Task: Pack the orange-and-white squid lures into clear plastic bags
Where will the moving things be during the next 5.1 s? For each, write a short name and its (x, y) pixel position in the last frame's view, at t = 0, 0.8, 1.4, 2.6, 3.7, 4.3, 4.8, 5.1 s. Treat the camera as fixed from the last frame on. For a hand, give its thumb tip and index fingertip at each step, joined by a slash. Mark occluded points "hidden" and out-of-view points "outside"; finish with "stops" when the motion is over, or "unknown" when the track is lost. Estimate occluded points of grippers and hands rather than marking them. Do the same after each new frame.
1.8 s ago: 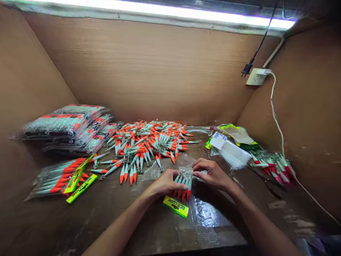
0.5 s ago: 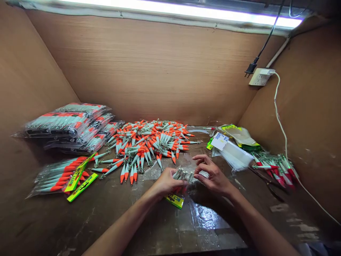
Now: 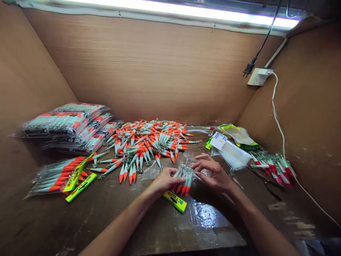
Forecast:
clear bag of lures with yellow header: (181, 186) (183, 183) (181, 187) (179, 188) (176, 193) (175, 198) (179, 186) (181, 187)
left hand: (187, 180)/(184, 180) (185, 175)/(181, 178) (187, 180)/(184, 178) (183, 173)/(178, 180) (178, 166)/(181, 163) (177, 166)/(181, 173) (174, 158)/(179, 158) (177, 160)/(181, 159)
right hand: (198, 173)/(198, 175) (198, 170)/(198, 172) (197, 172)/(197, 174) (197, 172)/(196, 173) (181, 164)/(177, 161) (183, 153)/(182, 156) (247, 149)/(242, 139) (189, 167)/(184, 165)

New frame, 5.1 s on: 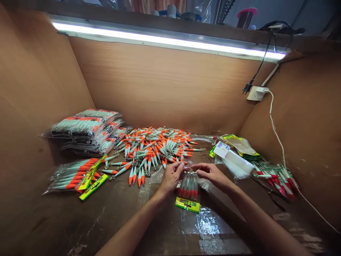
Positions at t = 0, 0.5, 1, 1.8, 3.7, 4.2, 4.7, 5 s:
clear bag of lures with yellow header: (189, 190) (184, 195) (186, 191) (188, 207) (162, 225) (105, 205) (45, 185) (45, 185)
folded white card with blue lettering: (222, 149) (222, 149) (222, 149) (222, 149) (193, 189) (187, 192) (187, 192) (187, 189)
left hand: (185, 163)/(188, 164) (191, 177)/(189, 174) (194, 180)/(194, 176) (187, 184)/(186, 181) (161, 217)/(158, 203) unknown
right hand: (196, 171)/(191, 169) (194, 173)/(191, 164) (195, 171)/(192, 173) (193, 182)/(190, 182) (200, 173)/(198, 176) (194, 167)/(190, 162) (171, 143)/(165, 142) (169, 147)/(170, 146)

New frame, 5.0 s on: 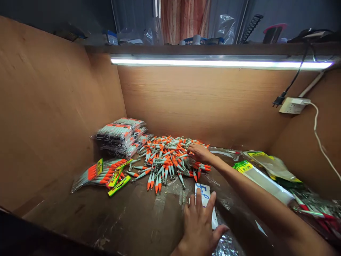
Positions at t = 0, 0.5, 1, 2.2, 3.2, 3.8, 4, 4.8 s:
folded white card with blue lettering: (206, 205) (206, 209) (201, 206) (198, 212) (200, 211) (200, 211) (200, 210) (201, 208)
orange-and-white squid lure: hidden (222, 175) hidden (210, 223) stops
orange-and-white squid lure: hidden hidden hidden (202, 167) (210, 216) stops
orange-and-white squid lure: hidden hidden hidden hidden hidden (203, 179) (211, 185) (210, 208)
left hand: (226, 234)/(212, 196) (197, 226)/(205, 198) (193, 219)/(205, 195) (190, 229)/(200, 199) (192, 229)/(199, 199) (192, 230)/(200, 199) (191, 226)/(199, 202) (192, 223)/(200, 200)
right hand: (188, 157)/(189, 156) (225, 178)/(222, 183) (212, 209)/(212, 211) (202, 168)/(200, 169) (180, 169)/(182, 167) (208, 174)/(209, 175) (217, 180)/(219, 185) (208, 205)/(209, 205)

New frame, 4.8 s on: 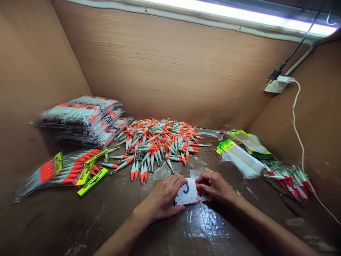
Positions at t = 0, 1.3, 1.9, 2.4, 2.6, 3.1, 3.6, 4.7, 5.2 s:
orange-and-white squid lure: hidden (184, 142) (207, 179) (196, 183) (200, 186) stops
orange-and-white squid lure: hidden hidden hidden hidden hidden (175, 141) (180, 141) (199, 183) (200, 183)
left hand: (181, 208)/(189, 186) (181, 215)/(187, 187) (182, 204)/(188, 184) (182, 208)/(187, 183) (183, 209)/(188, 183) (183, 213)/(188, 187) (182, 214)/(188, 187) (184, 209)/(190, 184) (183, 211)/(191, 185)
right hand: (197, 187)/(197, 186) (187, 142)/(186, 143) (214, 180)/(212, 180) (196, 173)/(194, 175) (184, 142)/(184, 144) (176, 144)/(180, 144) (185, 140)/(187, 142) (198, 180)/(194, 174) (200, 182)/(198, 181)

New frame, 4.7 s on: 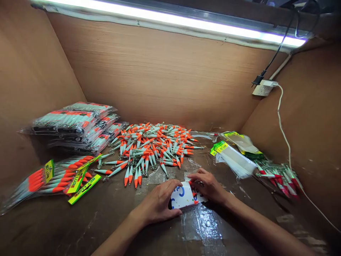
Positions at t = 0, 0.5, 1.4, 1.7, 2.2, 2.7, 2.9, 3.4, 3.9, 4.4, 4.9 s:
folded white card with blue lettering: (186, 195) (187, 196) (194, 192) (199, 192) (206, 193) (206, 193) (206, 193) (211, 189) (209, 195) (226, 196) (208, 218)
clear plastic bag with yellow header: (233, 158) (233, 158) (229, 154) (233, 155) (211, 160) (212, 165) (202, 175) (170, 183) (171, 188) (191, 192) (175, 197)
orange-and-white squid lure: (191, 185) (192, 185) (210, 185) (210, 185) (210, 185) (210, 185) (210, 185) hidden hidden hidden hidden
left hand: (178, 213)/(183, 187) (177, 215)/(185, 187) (183, 211)/(189, 186) (189, 209)/(195, 186) (202, 166)/(202, 165) (205, 165)/(206, 160) (195, 163)/(191, 170) (167, 167)/(168, 173) (171, 177)/(173, 172) (177, 191)/(188, 185) (197, 244)/(196, 205)
right hand: (192, 183)/(188, 177) (194, 184)/(192, 184) (235, 157)/(234, 158) (228, 156)/(227, 157) (209, 166)/(206, 167) (217, 162)/(214, 163) (221, 160)/(222, 150) (207, 220)/(188, 198) (215, 212)/(214, 188) (248, 221)/(237, 183) (225, 241)/(213, 201)

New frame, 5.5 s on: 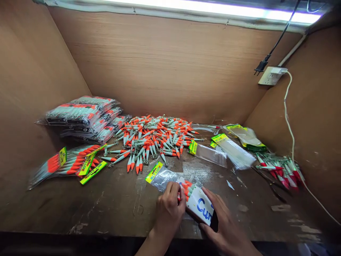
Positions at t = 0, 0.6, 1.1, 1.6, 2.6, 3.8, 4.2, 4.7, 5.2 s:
folded white card with blue lettering: (198, 203) (187, 196) (189, 182) (170, 165) (190, 158) (206, 179) stops
clear plastic bag with yellow header: (164, 179) (167, 188) (183, 188) (175, 180) (184, 182) (191, 177) (192, 176) (192, 176) (191, 178)
left hand: (180, 191)/(182, 195) (195, 217)/(199, 210) (197, 207)/(195, 170) (169, 180)/(183, 156) (185, 181)/(194, 166) (191, 177)/(192, 168) (191, 170)/(190, 164) (193, 172)/(190, 171) (193, 173)/(188, 168)
right hand: (208, 223)/(204, 191) (205, 221)/(195, 193) (213, 207)/(216, 179) (215, 200)/(213, 180) (198, 146)/(199, 139) (202, 153)/(199, 148) (204, 155)/(195, 157) (205, 157)/(194, 157) (205, 160)/(193, 161)

